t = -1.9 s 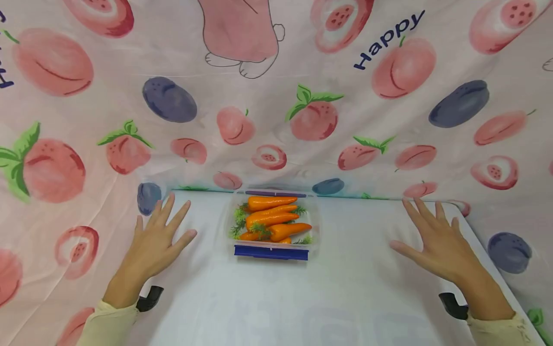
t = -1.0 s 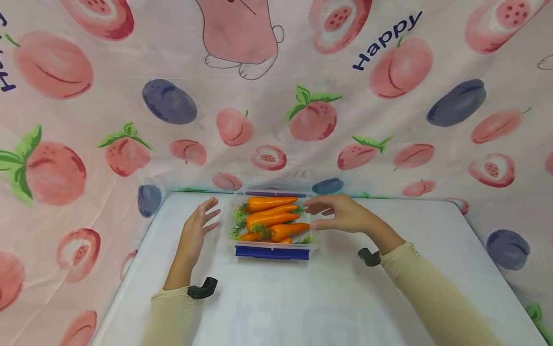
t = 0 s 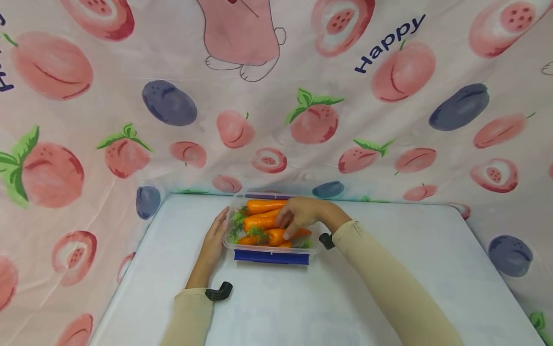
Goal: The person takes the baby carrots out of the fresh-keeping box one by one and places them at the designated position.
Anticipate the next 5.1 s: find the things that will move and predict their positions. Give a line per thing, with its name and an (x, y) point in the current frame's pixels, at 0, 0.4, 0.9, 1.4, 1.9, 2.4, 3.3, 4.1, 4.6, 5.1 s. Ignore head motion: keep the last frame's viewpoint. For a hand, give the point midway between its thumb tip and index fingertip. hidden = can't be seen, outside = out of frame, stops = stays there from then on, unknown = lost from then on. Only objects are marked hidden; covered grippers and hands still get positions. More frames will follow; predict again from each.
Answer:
orange toy carrot with green top: (286, 235) (283, 236) (282, 239) (282, 237) (292, 216) (302, 211) (316, 208) (335, 211) (339, 217) (338, 224)
right hand: (280, 233) (276, 236) (274, 241) (275, 238) (280, 211) (292, 200) (313, 192) (335, 196) (340, 203) (339, 209)

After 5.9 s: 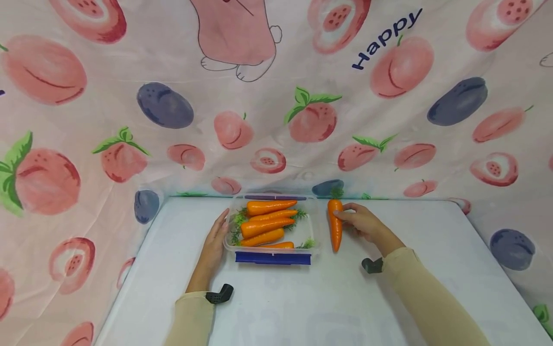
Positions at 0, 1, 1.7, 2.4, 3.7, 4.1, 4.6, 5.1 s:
orange toy carrot with green top: (335, 224) (333, 229) (331, 229) (326, 231) stops
right hand: (336, 212) (336, 217) (336, 219) (341, 216) (327, 204) (308, 204) (287, 206) (269, 212)

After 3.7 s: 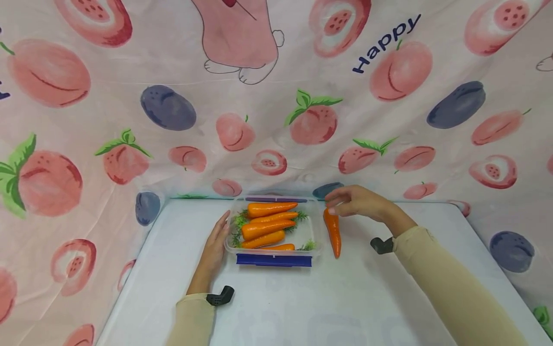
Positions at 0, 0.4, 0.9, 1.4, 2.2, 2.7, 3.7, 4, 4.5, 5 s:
right hand: (328, 206) (309, 205) (288, 208) (270, 214) (249, 226) (250, 227) (252, 231) (252, 233) (252, 234) (254, 229)

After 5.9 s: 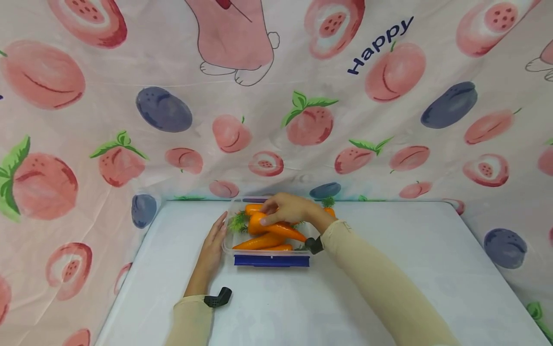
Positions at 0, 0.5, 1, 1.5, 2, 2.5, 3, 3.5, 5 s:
orange toy carrot with green top: (276, 228) (285, 221) (295, 217) (308, 212) (323, 209) (335, 210) (348, 212) (355, 216) (352, 226)
right hand: (262, 219) (271, 209) (283, 203) (297, 196) (313, 192) (330, 192) (345, 193) (355, 197) (352, 209)

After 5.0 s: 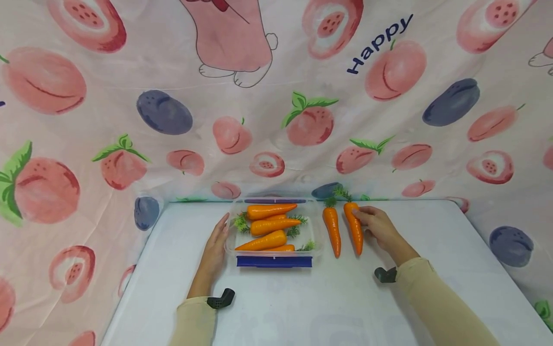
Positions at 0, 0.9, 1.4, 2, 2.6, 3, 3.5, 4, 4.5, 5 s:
orange toy carrot with green top: (354, 226) (350, 232) (348, 234) (349, 233) (346, 230) (344, 232) (346, 228) stops
right hand: (354, 209) (350, 214) (348, 216) (348, 216) (349, 216) (351, 214) (349, 206) (335, 204) (319, 200) (302, 200)

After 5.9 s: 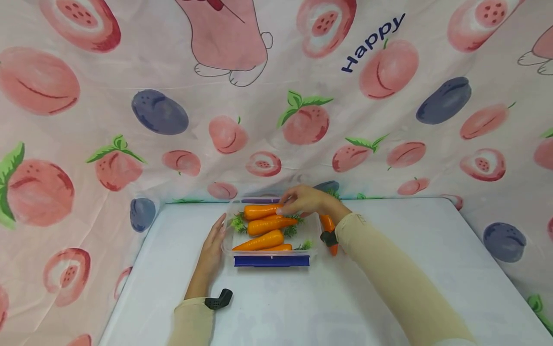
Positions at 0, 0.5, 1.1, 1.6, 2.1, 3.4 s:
right hand: (280, 209) (274, 215) (269, 220) (272, 223) (273, 223) (276, 218)

